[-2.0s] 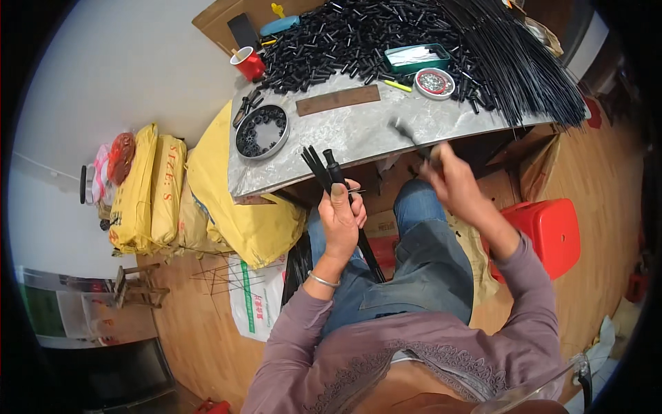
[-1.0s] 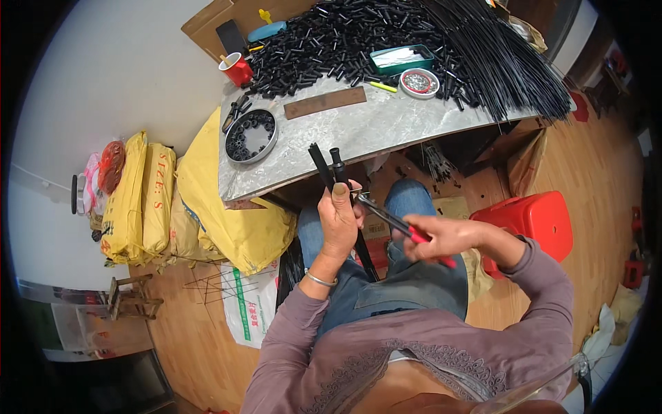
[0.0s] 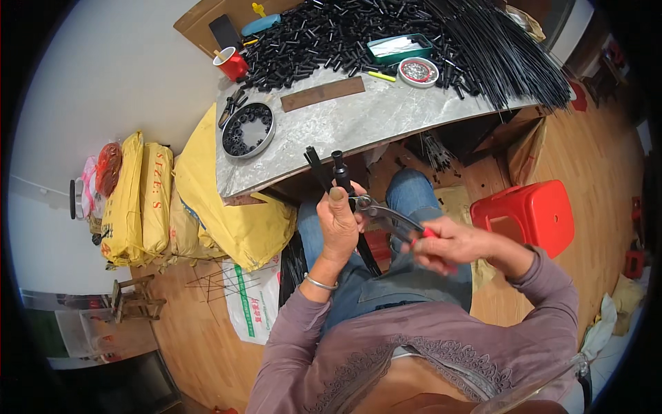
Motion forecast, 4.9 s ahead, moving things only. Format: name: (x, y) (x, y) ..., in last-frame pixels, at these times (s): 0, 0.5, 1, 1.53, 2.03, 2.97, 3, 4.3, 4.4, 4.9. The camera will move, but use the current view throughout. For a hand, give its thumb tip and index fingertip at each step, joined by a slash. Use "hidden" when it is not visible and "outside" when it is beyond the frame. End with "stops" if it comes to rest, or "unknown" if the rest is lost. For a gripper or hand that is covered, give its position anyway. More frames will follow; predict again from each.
red-handled pincers: (401, 225) (403, 231) (414, 218) (414, 197) (402, 166) (383, 164) (388, 167) (395, 216) (398, 224) (401, 225)
left hand: (334, 188)/(362, 195) (334, 190)/(365, 198) (337, 183)/(368, 195) (327, 180)/(359, 187) (335, 181)/(363, 191) (339, 179)/(357, 196) (335, 177)/(354, 194) (345, 176)/(351, 192) (345, 177)/(353, 193) (334, 184)/(357, 188)
right hand: (417, 247)/(409, 248) (411, 250)/(412, 260) (420, 240)/(440, 246) (437, 205)/(437, 190) (403, 200)/(421, 178) (381, 197)/(398, 179) (391, 195)/(407, 177) (409, 233)/(410, 216) (409, 241)/(406, 233) (419, 244)/(413, 243)

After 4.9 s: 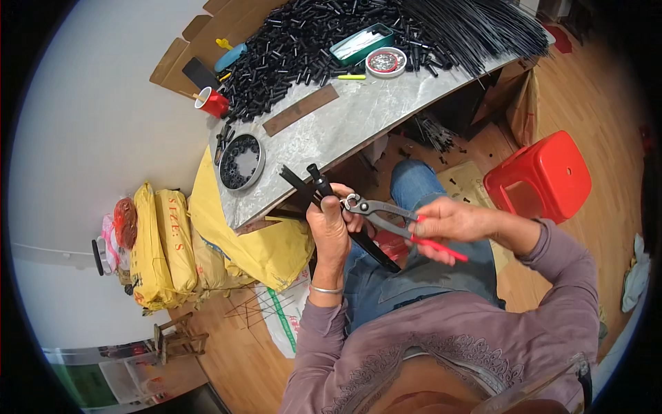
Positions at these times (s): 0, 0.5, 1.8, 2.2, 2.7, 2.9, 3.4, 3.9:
red-handled pincers: (397, 221) (402, 219) (405, 205) (414, 219) (406, 217) stops
left hand: (320, 198)/(348, 195) (316, 203)/(351, 195) (325, 196)/(354, 193) (328, 195)/(360, 196) (326, 192)/(361, 194) (321, 189)/(361, 196) (319, 185)/(360, 194) (319, 183)/(359, 193)
right hand: (419, 237)/(414, 236) (428, 235)/(428, 243) (435, 229)/(433, 226) (448, 243)/(444, 246) (414, 235)/(415, 248) (411, 232)/(409, 244) (400, 233)/(414, 258) (402, 231)/(408, 248)

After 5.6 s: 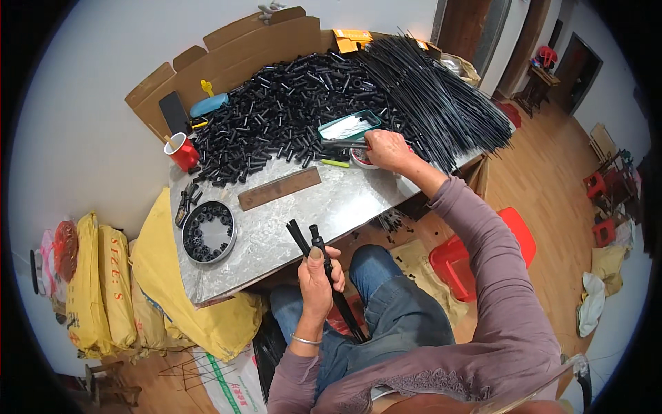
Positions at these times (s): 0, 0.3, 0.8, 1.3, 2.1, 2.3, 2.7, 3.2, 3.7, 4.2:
red-handled pincers: (360, 146) (379, 136) (355, 238) (352, 247) stops
bundle of black umbrella ribs: (327, 282) (325, 289) (329, 294) (329, 295) (325, 296) stops
left hand: (312, 249)/(337, 255) (310, 258)/(335, 261) (315, 270)/(336, 267) stops
right hand: (371, 148)/(373, 146) (368, 152)/(373, 157) (336, 260)/(335, 262) (339, 267)/(325, 266) (335, 271)/(324, 271) (333, 272)/(333, 280) (333, 270)/(321, 267) (334, 270)/(334, 279) (332, 269)/(335, 278) (334, 271)/(322, 265)

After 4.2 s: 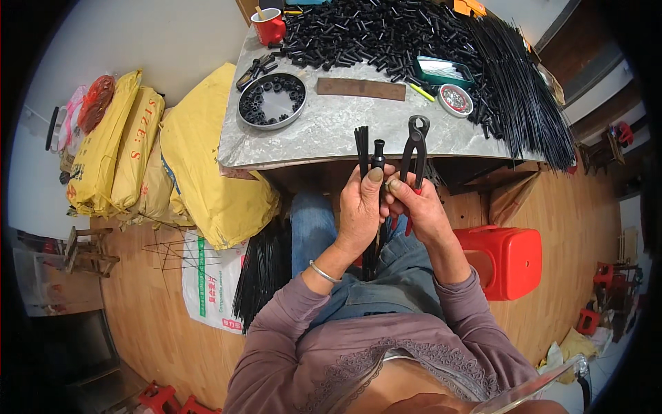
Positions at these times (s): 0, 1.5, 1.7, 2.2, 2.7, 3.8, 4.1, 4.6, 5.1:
red-handled pincers: (413, 170) (417, 173) (417, 172) (420, 174) (414, 173) (424, 247) (420, 233) (431, 227) (418, 215)
right hand: (392, 181)/(378, 173) (396, 181)/(387, 183) (396, 182)/(385, 180) (397, 180)/(390, 186) (396, 184)/(389, 187) (415, 255)/(410, 273) (410, 248)/(422, 255) (423, 245)/(429, 251) (417, 239)/(420, 226)

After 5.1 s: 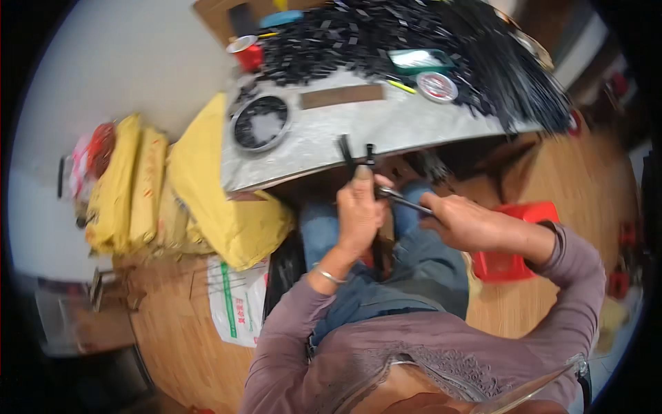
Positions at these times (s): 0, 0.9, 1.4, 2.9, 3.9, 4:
red-handled pincers: (419, 208) (405, 119) stops
bundle of black umbrella ribs: (364, 205) (318, 199) (430, 208) (378, 225) (363, 215) (364, 218)
left hand: (362, 169)/(388, 188) (217, 161)/(236, 177) (450, 208)/(441, 191) (376, 164)/(374, 177) (314, 133)/(322, 124) (316, 137)/(325, 129)
right hand: (422, 232)/(423, 219) (412, 236)/(384, 216) (397, 217)/(402, 212) (372, 196)/(371, 191) (350, 193)/(353, 196) (349, 194)/(352, 197)

